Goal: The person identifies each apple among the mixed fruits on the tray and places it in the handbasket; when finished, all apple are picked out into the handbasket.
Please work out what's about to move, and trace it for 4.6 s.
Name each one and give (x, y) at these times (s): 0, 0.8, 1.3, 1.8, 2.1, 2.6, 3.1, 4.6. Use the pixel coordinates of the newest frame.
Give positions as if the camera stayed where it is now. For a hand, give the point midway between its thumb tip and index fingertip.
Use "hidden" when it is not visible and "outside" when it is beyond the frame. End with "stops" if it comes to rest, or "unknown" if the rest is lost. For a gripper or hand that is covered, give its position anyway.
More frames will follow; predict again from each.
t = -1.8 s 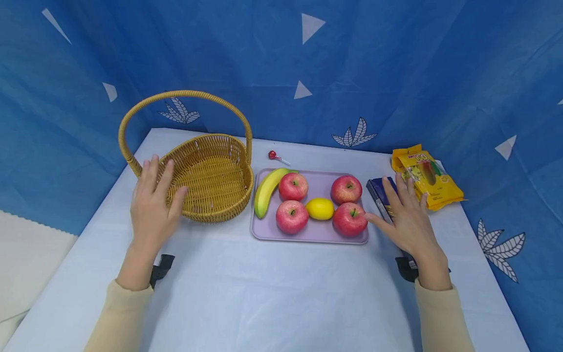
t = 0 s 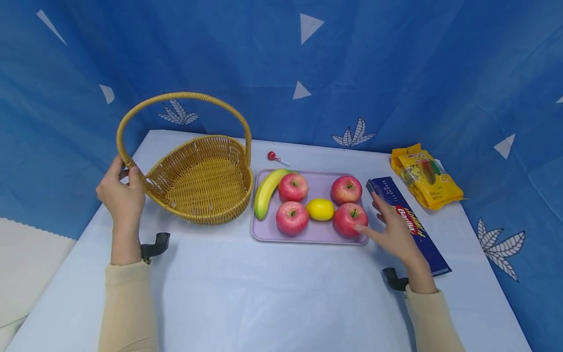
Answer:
red apple: (350, 220) (350, 220) (350, 220) (350, 221) (355, 218) (347, 202) (277, 179) (199, 179)
right hand: (366, 209) (359, 216) (357, 219) (356, 219) (361, 216) (351, 201) (277, 178) (196, 177)

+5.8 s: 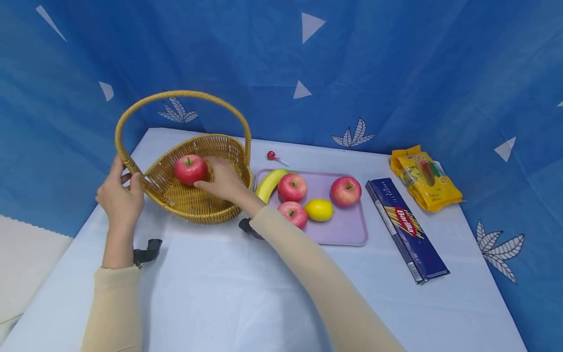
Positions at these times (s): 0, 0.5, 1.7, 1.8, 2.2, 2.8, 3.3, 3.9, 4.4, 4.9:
red apple: (346, 192) (346, 192) (346, 192) (346, 192) (346, 192) (346, 192) (347, 192) (346, 192) (346, 186) (300, 179)
right hand: (195, 170) (239, 182) (359, 178) (358, 180) (359, 182) (355, 186) (352, 188) (351, 189) (351, 182) (303, 175)

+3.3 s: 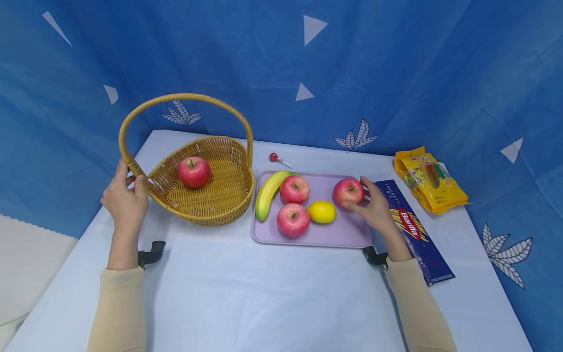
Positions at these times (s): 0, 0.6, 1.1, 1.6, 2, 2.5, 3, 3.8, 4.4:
red apple: (348, 194) (348, 193) (348, 188) (301, 181) (240, 180) (205, 189) (196, 198) stops
right hand: (355, 189) (354, 190) (354, 184) (304, 177) (238, 177) (202, 188) (193, 196) stops

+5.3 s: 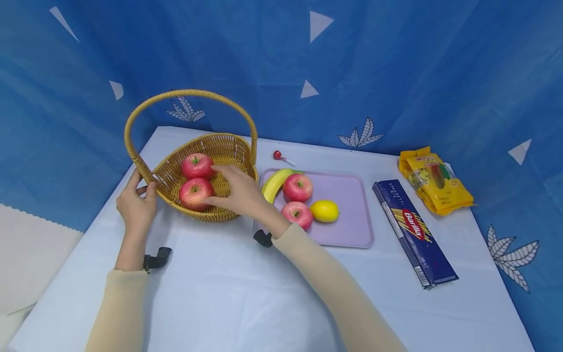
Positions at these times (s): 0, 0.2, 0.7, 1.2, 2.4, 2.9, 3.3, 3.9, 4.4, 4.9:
red apple: (298, 215) (298, 215) (298, 215) (298, 215) (298, 215) (295, 219) (295, 219) (295, 220) (292, 211) (235, 186)
right hand: (205, 183) (233, 186) (311, 189) (317, 199) (303, 213) (298, 219) (297, 220) (298, 220) (296, 213) (234, 183)

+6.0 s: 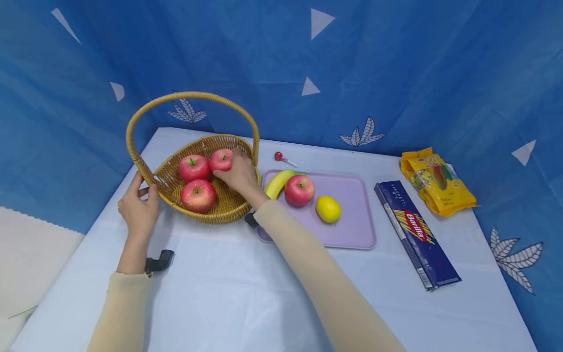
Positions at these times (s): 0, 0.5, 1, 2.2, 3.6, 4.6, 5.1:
right hand: (221, 160) (223, 161) (224, 159) (224, 183) (311, 172) (303, 183) (299, 187)

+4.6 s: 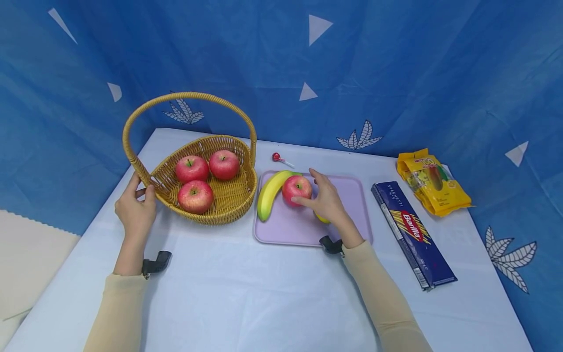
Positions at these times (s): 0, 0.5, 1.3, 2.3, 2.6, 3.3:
red apple: (296, 191) (297, 190) (298, 190) (268, 176) (241, 178) (224, 183)
right hand: (301, 184) (297, 188) (298, 188) (267, 173) (239, 175) (223, 183)

